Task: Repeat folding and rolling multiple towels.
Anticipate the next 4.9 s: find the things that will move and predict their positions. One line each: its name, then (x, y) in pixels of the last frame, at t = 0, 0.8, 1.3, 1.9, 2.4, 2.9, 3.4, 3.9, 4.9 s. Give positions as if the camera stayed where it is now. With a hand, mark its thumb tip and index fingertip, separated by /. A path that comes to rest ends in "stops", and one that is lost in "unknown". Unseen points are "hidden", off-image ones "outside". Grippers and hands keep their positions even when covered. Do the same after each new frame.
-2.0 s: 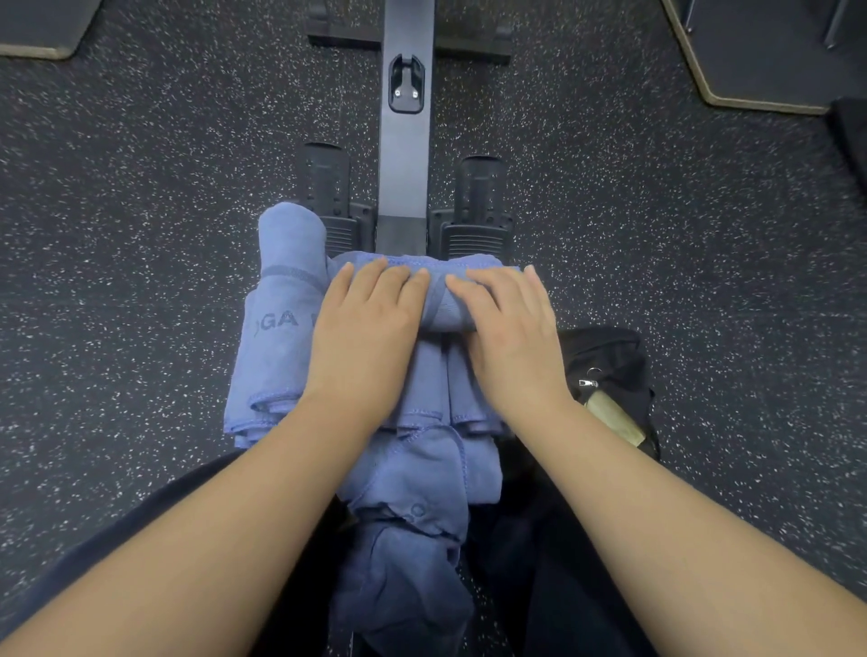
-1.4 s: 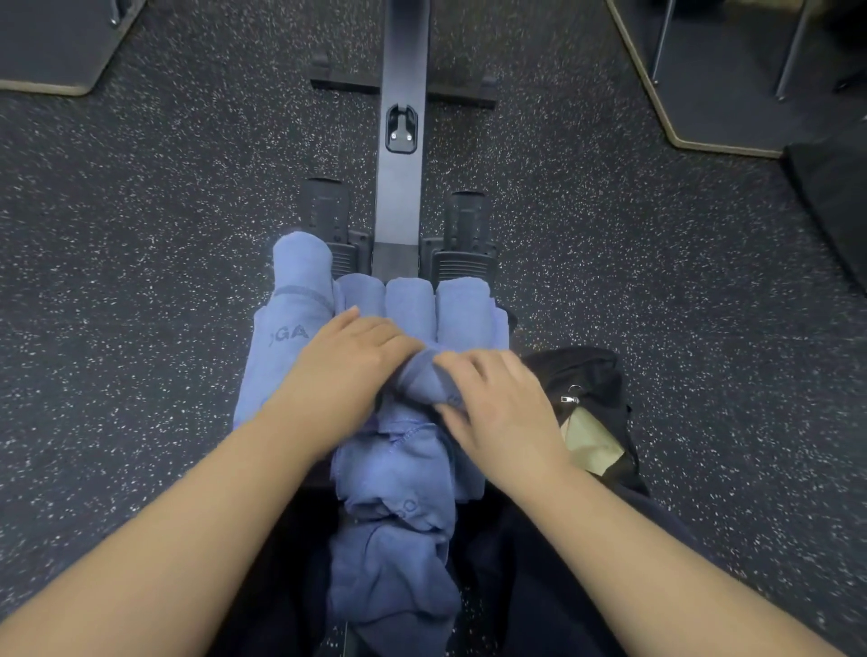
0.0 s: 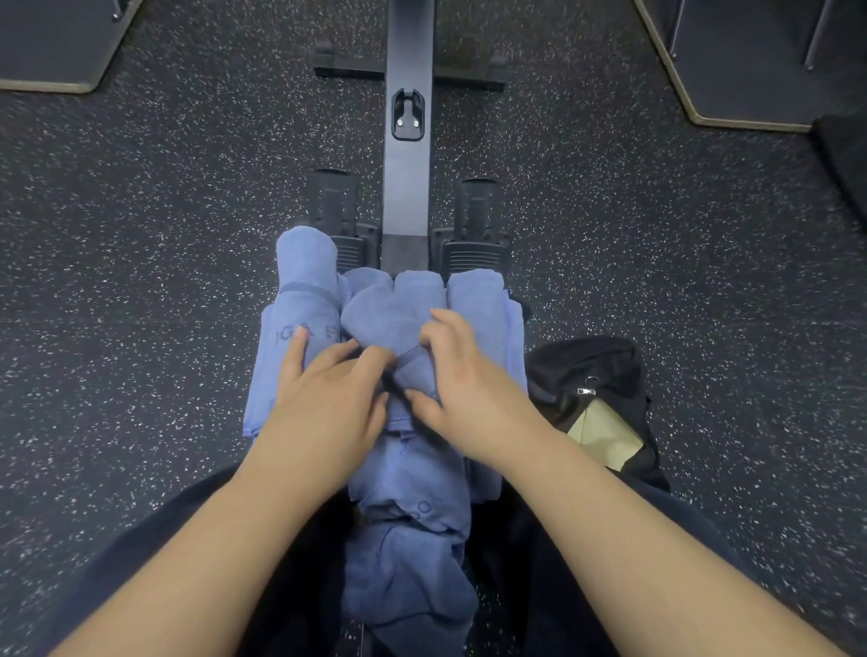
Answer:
blue towel: (400, 339) (385, 303) (365, 322) (376, 323) (380, 340) (380, 340) (380, 340) (380, 340) hidden
blue towel: (409, 553) (409, 553) (409, 553) (409, 553) (409, 553) (409, 553) (410, 611) outside hidden
left hand: (378, 394)/(385, 375) (333, 343)/(319, 284) (342, 349)/(339, 288) (374, 325)/(391, 298) (384, 365)/(389, 327) (357, 484)/(368, 424) outside/(474, 574) unknown
right hand: (409, 390)/(421, 340) (388, 310)/(398, 240) (347, 332)/(373, 269) (408, 310)/(405, 282) (442, 392)/(440, 348) (440, 461)/(444, 439) (437, 614)/outside unknown

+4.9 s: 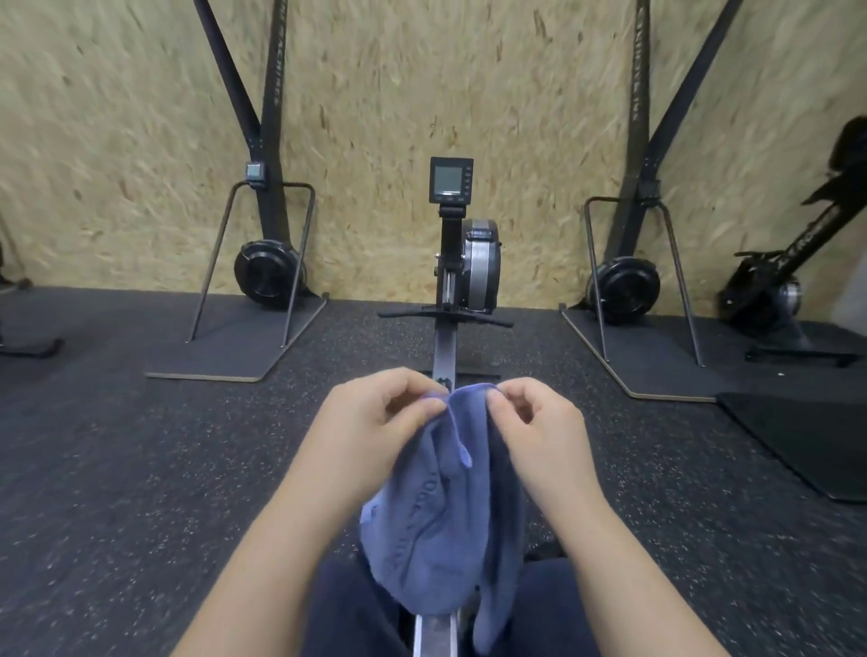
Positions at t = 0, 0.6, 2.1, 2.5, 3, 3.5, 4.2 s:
blue towel: (440, 508) (438, 529) (468, 539) (437, 501) (431, 531) (457, 524) (472, 546)
left hand: (434, 403)/(450, 398) (463, 385)/(470, 386) (467, 409)/(475, 411) (393, 372)/(406, 374) (417, 389)/(423, 382) (439, 394)/(462, 372) (471, 415)/(483, 406)
right hand: (489, 394)/(486, 402) (500, 393)/(488, 389) (480, 412)/(471, 409) (527, 414)/(523, 418) (463, 383)/(470, 409) (467, 408)/(460, 386) (483, 396)/(475, 399)

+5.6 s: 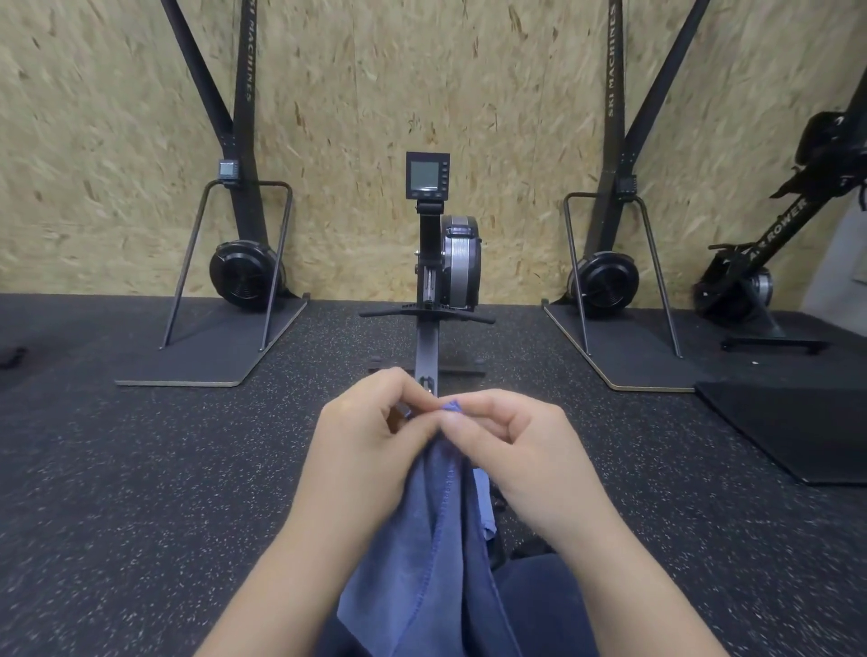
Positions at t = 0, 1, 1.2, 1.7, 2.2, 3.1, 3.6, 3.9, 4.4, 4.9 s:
blue towel: (433, 549) (481, 449) (489, 472) (460, 473) (468, 465) (473, 524) (449, 542) (451, 544) (450, 550) (486, 496)
left hand: (453, 410)/(442, 419) (379, 401)/(376, 407) (382, 397)/(372, 403) (351, 362)/(357, 366) (339, 379)/(346, 373) (424, 416)/(435, 388) (462, 392)/(463, 397) (469, 395)/(452, 398) (459, 402)/(472, 396) (425, 472)/(438, 441)
right hand: (441, 422)/(431, 407) (588, 331)/(581, 328) (596, 364)/(589, 360) (588, 375)/(580, 381) (600, 362)/(593, 363) (518, 348)/(513, 367) (461, 385)/(453, 388) (467, 396)/(442, 396) (463, 402)/(453, 394) (510, 377)/(496, 373)

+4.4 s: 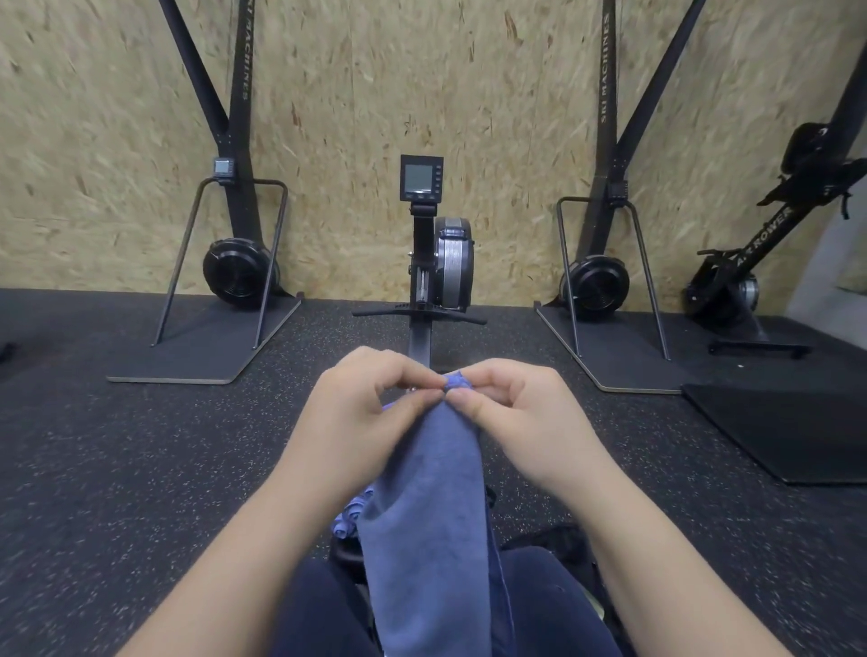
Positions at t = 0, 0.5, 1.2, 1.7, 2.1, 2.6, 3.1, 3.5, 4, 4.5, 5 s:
blue towel: (431, 528) (467, 483) (415, 476) (399, 484) (394, 483) (391, 442) (396, 401) (393, 401) (389, 410) (391, 440) (394, 450)
left hand: (442, 394)/(453, 387) (411, 460)/(424, 432) (382, 412)/(381, 406) (355, 429)/(362, 412) (360, 451)/(370, 442) (349, 405)/(361, 391) (359, 363)/(368, 355) (356, 361)/(364, 355) (360, 360)/(367, 357) (367, 394)/(366, 385) (396, 463)/(390, 444)
right hand: (446, 394)/(437, 386) (492, 372)/(478, 368) (473, 389)/(465, 394) (437, 424)/(437, 418) (432, 445)/(429, 449) (427, 415)/(420, 403) (434, 367)/(429, 366) (430, 374)/(422, 368) (422, 369)/(417, 370) (420, 392)/(417, 393) (417, 450)/(419, 432)

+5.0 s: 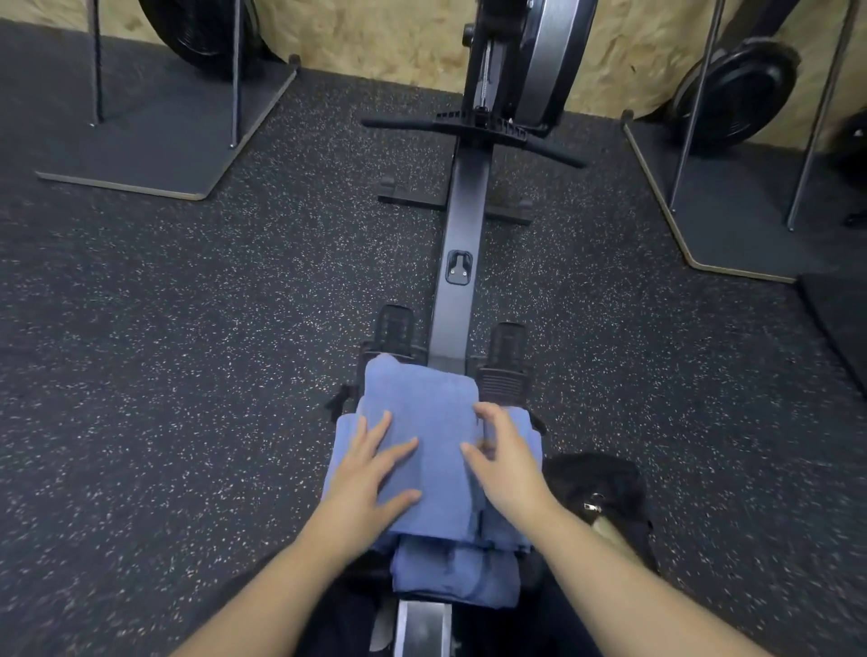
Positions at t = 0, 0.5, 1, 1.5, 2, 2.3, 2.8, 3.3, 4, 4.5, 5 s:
left hand: (426, 494)/(417, 434) (433, 527)/(451, 478) (426, 489)/(442, 451) (441, 520)/(454, 455) (445, 491)/(452, 440) (461, 502)/(458, 467) (431, 535)/(448, 484) (381, 499)/(408, 480) (421, 516)/(421, 488) (413, 502)/(438, 472) (420, 532)/(443, 512)
right hand: (462, 444)/(468, 407) (470, 479)/(477, 428) (463, 478)/(490, 434) (462, 479)/(483, 440) (459, 491)/(480, 461) (475, 504)/(481, 463) (476, 523)/(453, 478) (471, 495)/(465, 487) (458, 491)/(475, 476) (458, 499)/(469, 500) (465, 511)/(451, 491)

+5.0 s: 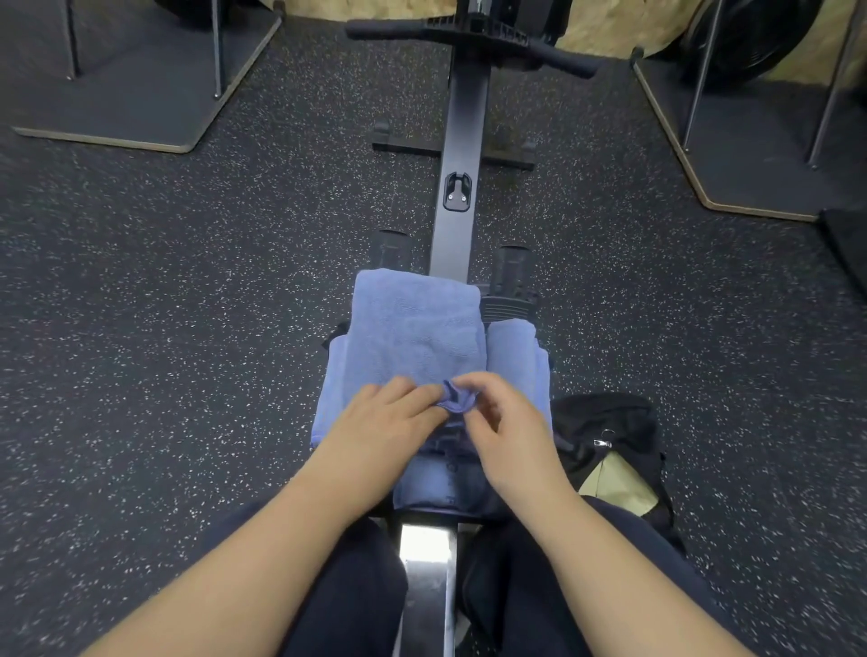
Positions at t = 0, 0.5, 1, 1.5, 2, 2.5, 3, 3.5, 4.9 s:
blue towel: (416, 339) (417, 346) (415, 337) (415, 336) (415, 337) (416, 332) (417, 325) (415, 327) (437, 265)
left hand: (417, 433)/(442, 416) (387, 417)/(403, 406) (376, 401)/(386, 386) (350, 359)/(357, 371) (363, 390)/(382, 383) (389, 375)/(381, 363) (377, 360)/(382, 348) (361, 369)/(372, 344) (386, 290)/(399, 272)
right hand: (466, 410)/(449, 382) (473, 422)/(472, 410) (445, 407)/(441, 397) (453, 374)/(446, 369) (451, 390)/(442, 386) (444, 396)/(441, 372) (455, 363)/(452, 343) (460, 368)/(460, 351) (486, 286)/(485, 262)

